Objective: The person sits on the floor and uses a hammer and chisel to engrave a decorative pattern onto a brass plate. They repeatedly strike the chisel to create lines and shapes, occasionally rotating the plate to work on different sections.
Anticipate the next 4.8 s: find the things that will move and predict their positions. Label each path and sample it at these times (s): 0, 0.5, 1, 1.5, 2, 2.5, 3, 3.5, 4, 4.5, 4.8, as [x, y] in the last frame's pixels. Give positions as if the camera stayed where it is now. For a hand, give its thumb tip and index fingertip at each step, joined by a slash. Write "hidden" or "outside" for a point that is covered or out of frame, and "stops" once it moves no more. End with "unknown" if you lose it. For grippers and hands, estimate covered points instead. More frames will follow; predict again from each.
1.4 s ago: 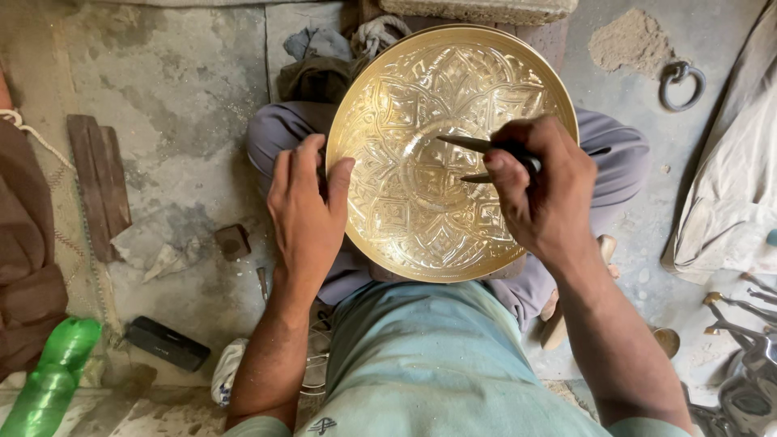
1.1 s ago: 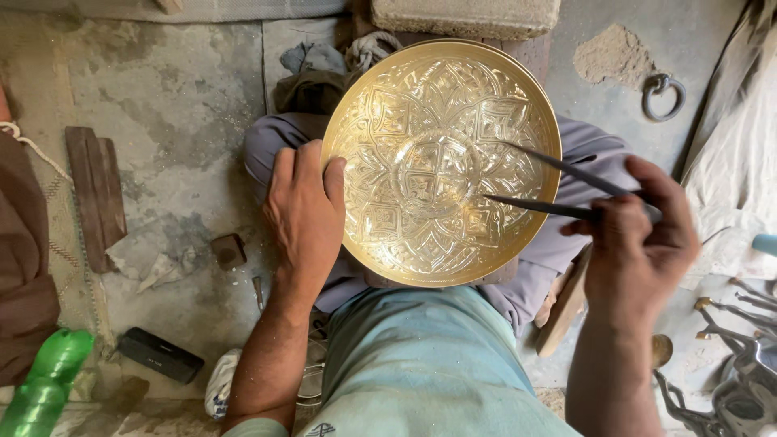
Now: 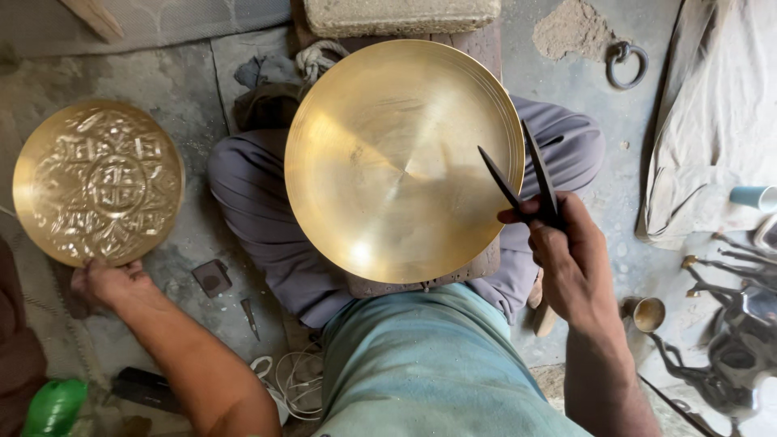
engraved brass plate: [100, 183] [131, 172] [125, 182] stops
plain brass plate: [404, 161] [404, 161] [404, 161] [404, 161] [404, 161] [392, 157] [405, 143] [403, 147] [406, 145] [394, 150] [410, 143]
dark metal divider compass: [532, 192] [501, 191] [454, 197] [445, 193] [414, 174] [370, 146] [363, 159] [372, 156] [373, 173] [385, 162] [372, 172]
left hand: [77, 230]/[64, 219] [106, 225]/[79, 233] [413, 189]/[372, 128] [412, 191]/[376, 133] [406, 188]/[373, 131] [299, 220]/[263, 194] [303, 181]/[291, 156] [288, 144]/[270, 116] [314, 164]/[294, 133] [292, 158]/[276, 139] [344, 210]/[322, 190]
right hand: [539, 228]/[528, 210] [491, 213]/[504, 188] [454, 223]/[460, 168] [451, 219]/[452, 164] [422, 197]/[431, 170] [376, 165]/[389, 180] [383, 192]/[388, 184] [387, 171]/[406, 168] [403, 198]/[407, 190] [398, 178]/[416, 168] [395, 188]/[405, 187]

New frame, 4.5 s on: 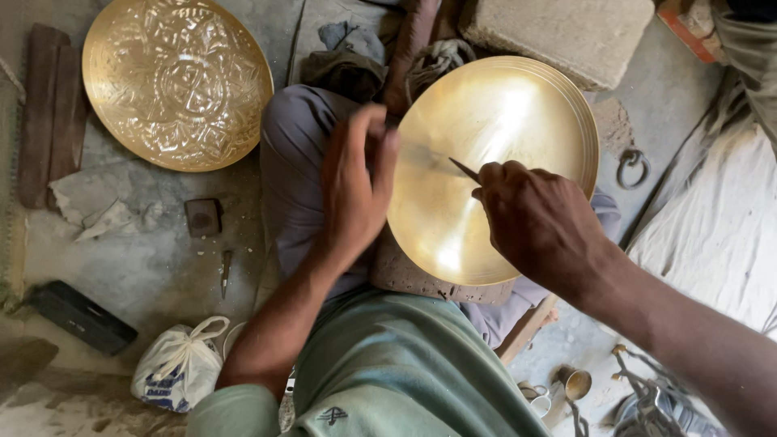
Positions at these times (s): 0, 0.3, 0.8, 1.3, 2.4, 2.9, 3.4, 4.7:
plain brass plate: [492, 170] [492, 168] [495, 201] [496, 198] [503, 192] [495, 182] [499, 182] [508, 176]
dark metal divider compass: [474, 176] [460, 181] [489, 232] [477, 218] [488, 243] [497, 232] [502, 242] [541, 202]
left hand: [393, 139]/[380, 115] [403, 204]/[389, 177] [469, 127]/[465, 104] [411, 214]/[403, 189] [416, 186]/[410, 158] [457, 103]/[450, 85] [415, 148]/[410, 124] [425, 181]/[428, 159]
right hand: [482, 194]/[498, 192] [478, 203]/[485, 205] [494, 257]/[499, 245] [486, 247]/[494, 248] [502, 266]/[502, 256] [527, 255]/[499, 234] [534, 266]/[499, 250] [533, 209]/[541, 182]

